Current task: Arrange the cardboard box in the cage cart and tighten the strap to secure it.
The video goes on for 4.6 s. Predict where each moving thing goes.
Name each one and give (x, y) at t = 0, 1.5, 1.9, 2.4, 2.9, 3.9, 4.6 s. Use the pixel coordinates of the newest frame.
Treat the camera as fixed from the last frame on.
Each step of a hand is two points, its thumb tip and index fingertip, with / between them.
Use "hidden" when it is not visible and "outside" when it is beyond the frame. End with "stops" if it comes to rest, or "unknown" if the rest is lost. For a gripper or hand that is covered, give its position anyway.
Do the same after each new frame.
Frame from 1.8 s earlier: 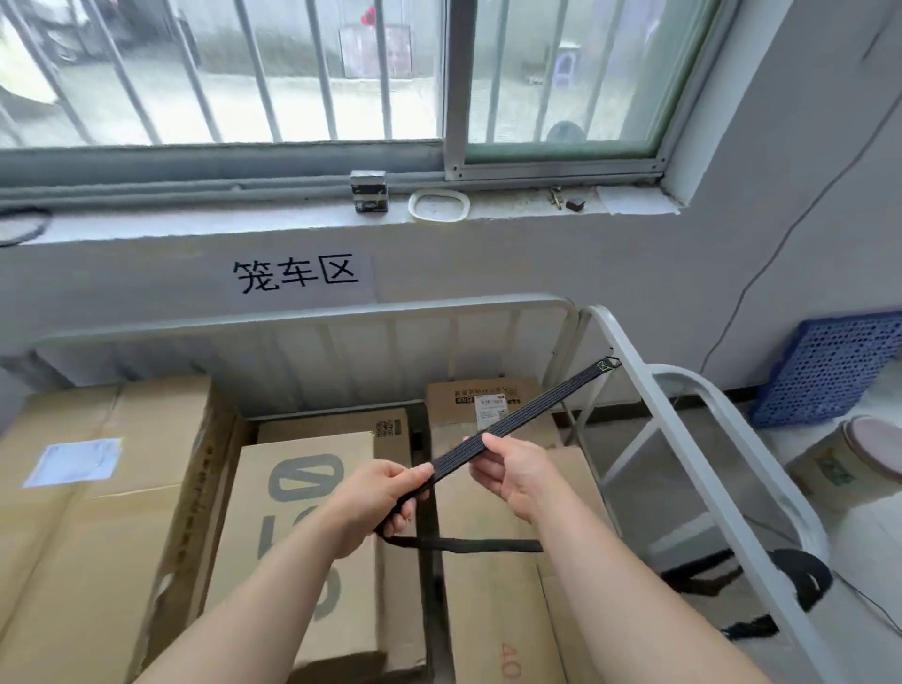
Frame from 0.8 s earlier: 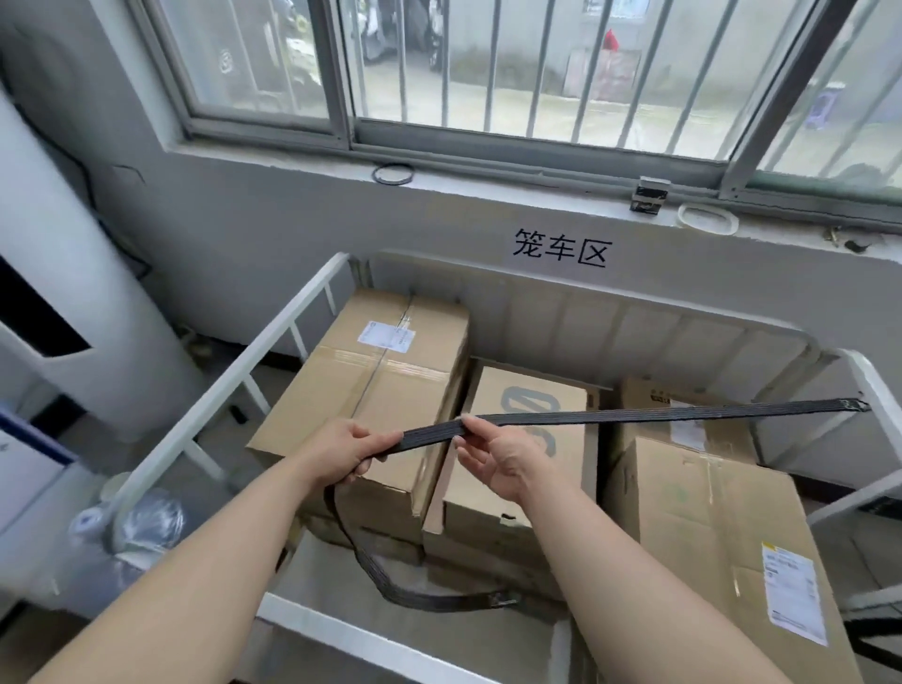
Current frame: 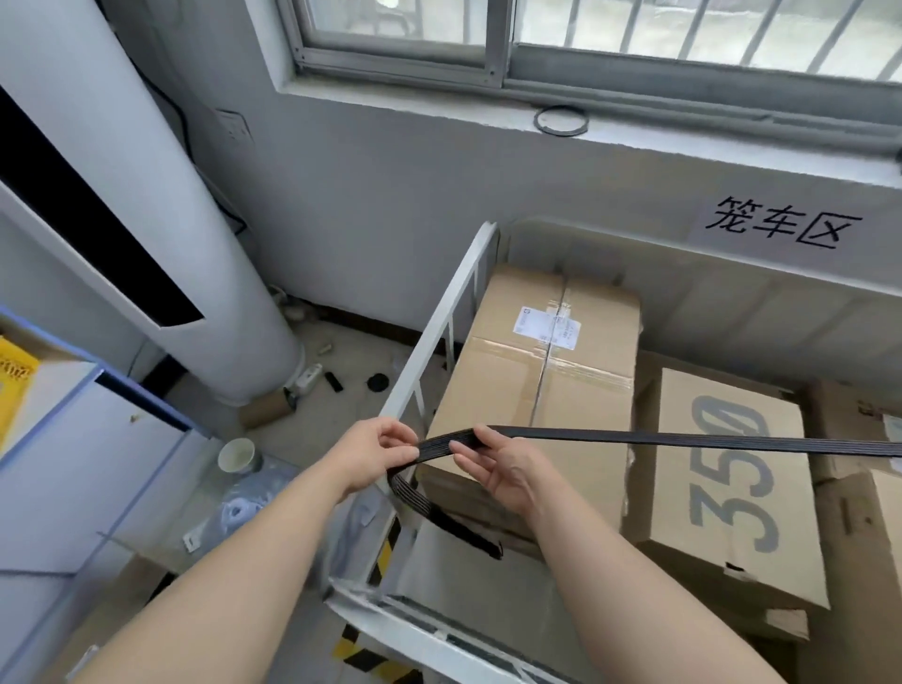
black elastic strap with hooks: (578, 434) (533, 394) (547, 392) (558, 392) (576, 405) (616, 341) (800, 368)
left hand: (416, 450)/(416, 442) (391, 356)/(411, 394) (390, 360)/(398, 384) (404, 308)/(413, 350) (405, 304)/(418, 344) (561, 357)/(566, 352) (729, 376)/(730, 387)
right hand: (470, 432)/(462, 438) (442, 387)/(429, 387) (442, 388)/(428, 388) (480, 377)/(463, 399) (454, 356)/(442, 358) (740, 301)/(730, 284) outside

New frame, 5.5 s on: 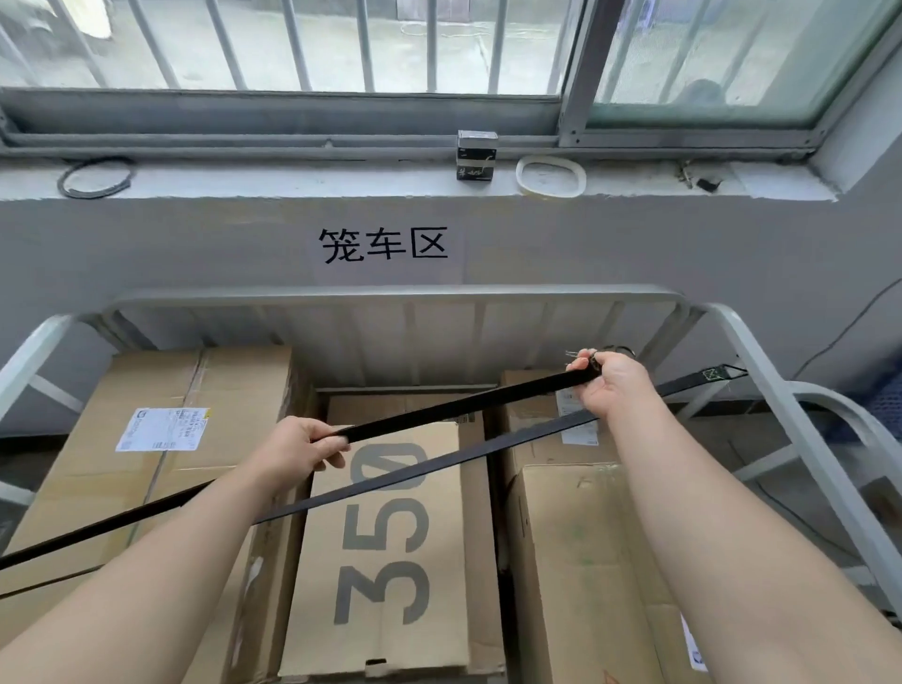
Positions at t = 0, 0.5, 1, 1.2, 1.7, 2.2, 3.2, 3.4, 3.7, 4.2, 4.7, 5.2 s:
black elastic strap with hooks: (409, 419) (424, 419) (455, 414) (458, 405) (455, 408) (432, 401) (412, 339) stops
left hand: (346, 436)/(350, 454) (397, 415)/(398, 430) (451, 393)/(449, 414) (455, 385)/(455, 403) (444, 394)/(444, 413) (416, 392)/(411, 404) (504, 424)/(496, 402) (578, 518)/(571, 492) outside/(756, 638) outside outside outside
right hand: (592, 358)/(588, 355) (605, 325)/(595, 325) (596, 319)/(593, 327) (592, 315)/(588, 319) (595, 330)/(592, 326) (578, 325)/(573, 323) (747, 472)/(760, 440) outside outside outside outside outside

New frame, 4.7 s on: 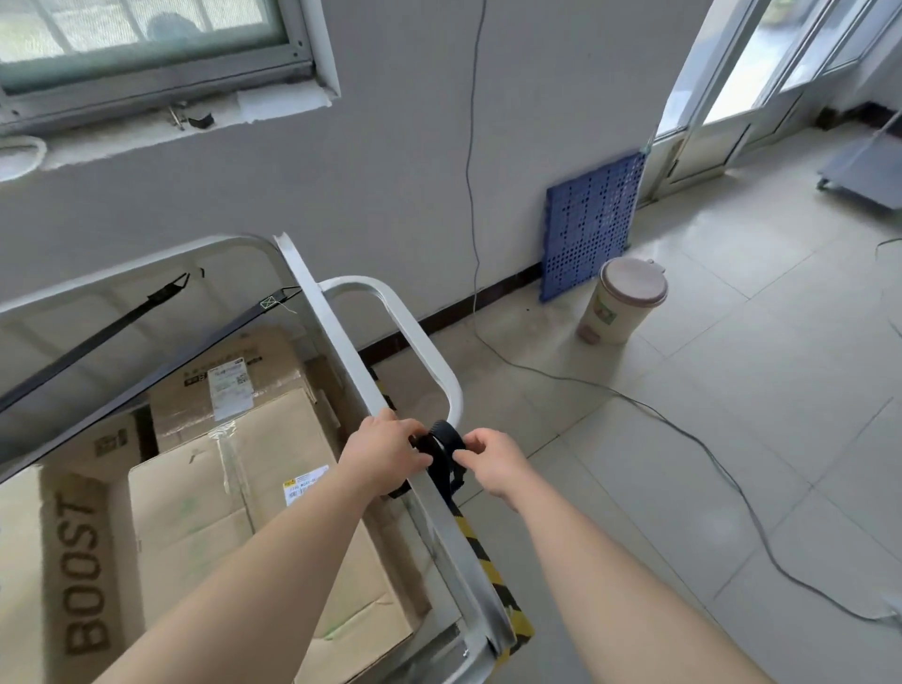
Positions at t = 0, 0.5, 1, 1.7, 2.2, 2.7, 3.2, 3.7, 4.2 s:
black elastic strap with hooks: (441, 447) (453, 431) (273, 473) outside outside outside (128, 644) (186, 609) (194, 573)
left hand: (433, 450)/(427, 428) (412, 397)/(409, 395) (32, 292)/(39, 294) outside outside outside (104, 653)/(106, 646) (153, 608)/(151, 610) (148, 580)/(139, 605)
right hand: (456, 452)/(454, 449) (514, 419)/(512, 416) (425, 314)/(413, 303) (52, 498)/(8, 510) (17, 678)/(10, 657) (228, 670)/(232, 676) (279, 634)/(275, 626) (345, 612)/(347, 582) (375, 538)/(383, 524)

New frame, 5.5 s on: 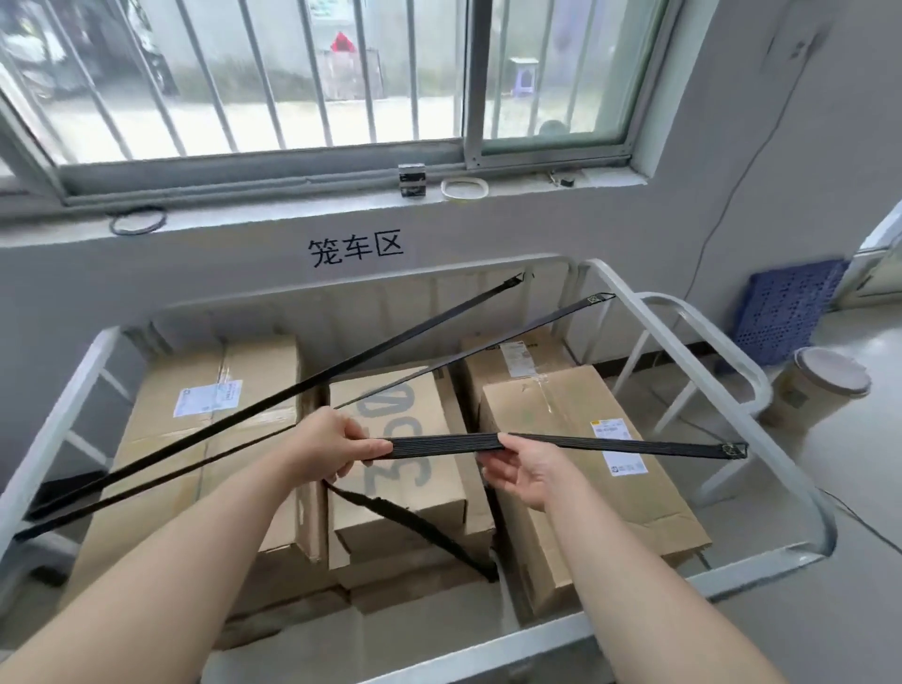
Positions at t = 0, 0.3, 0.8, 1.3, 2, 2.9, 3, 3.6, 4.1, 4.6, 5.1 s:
black elastic strap with hooks: (423, 446) (349, 438) (306, 432) (164, 392) (97, 335) hidden hidden (525, 568) (525, 568) (525, 568) (614, 552)
left hand: (392, 443)/(369, 464) (302, 438)/(278, 456) (289, 423)/(265, 436) (126, 384)/(98, 399) (82, 330)/(80, 334) (146, 392)/(155, 394) (150, 378)/(160, 381) (287, 368)/(293, 370) (569, 481)/(565, 477) (648, 489)/(638, 485) (646, 523)/(640, 507)
right hand: (496, 441)/(491, 442) (426, 434)/(418, 441) (324, 434)/(324, 434) (203, 398)/(208, 405) (112, 336)/(112, 344) (211, 388)/(218, 390) (217, 382)/(225, 383) (383, 397)/(392, 392) (705, 539)/(702, 529) (759, 528)/(752, 517) (738, 504)/(733, 499)

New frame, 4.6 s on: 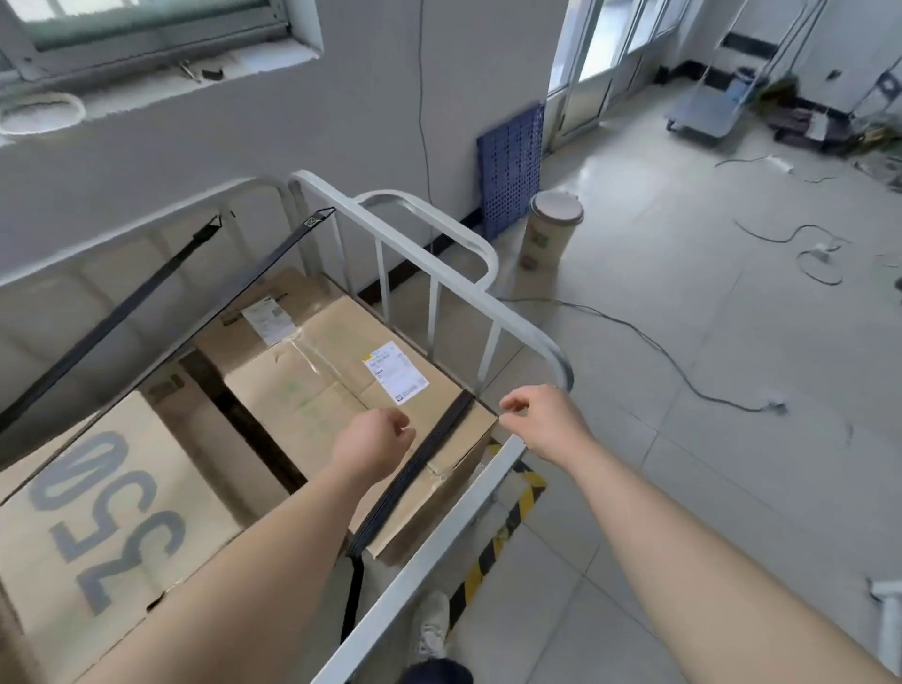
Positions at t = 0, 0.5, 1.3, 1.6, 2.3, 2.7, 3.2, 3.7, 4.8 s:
black elastic strap with hooks: (388, 501) (450, 449) (389, 427) (329, 395) (247, 416) (201, 432) (232, 416) (204, 438) (164, 520)
left hand: (410, 423)/(406, 419) (440, 437)/(432, 423) (391, 391)/(406, 398) (329, 347)/(327, 362) (179, 366)/(167, 370) (102, 396)/(91, 396) (181, 348)/(172, 355) (104, 378)/(95, 394) outside
right hand: (505, 414)/(500, 403) (495, 387)/(493, 382) (474, 350)/(468, 352) (506, 356)/(508, 346) (502, 372)/(491, 371) (479, 386)/(476, 388) (496, 369)/(496, 367) (447, 350)/(449, 346) (123, 540)/(88, 557)

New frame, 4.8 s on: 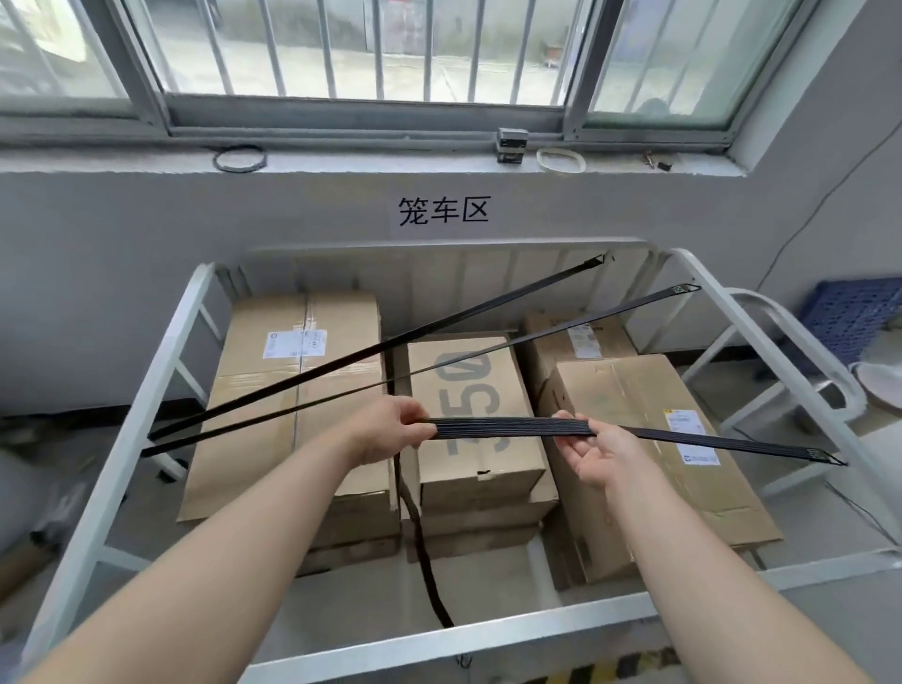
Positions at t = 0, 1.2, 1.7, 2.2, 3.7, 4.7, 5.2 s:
black elastic strap with hooks: (472, 427) (493, 352) (356, 317) (217, 275) (218, 303) (209, 308) (207, 332)
left hand: (434, 428)/(430, 436) (445, 331)/(424, 342) (356, 304)/(331, 314) (209, 260)/(204, 259) (201, 275)/(211, 287) (174, 278)/(168, 310) (171, 286)/(173, 313)
right hand: (585, 422)/(576, 419) (606, 384)/(589, 392) (371, 332)/(379, 341) (230, 280)/(231, 293) (234, 309)/(212, 299) (227, 325)/(232, 326) (206, 353)/(213, 361)

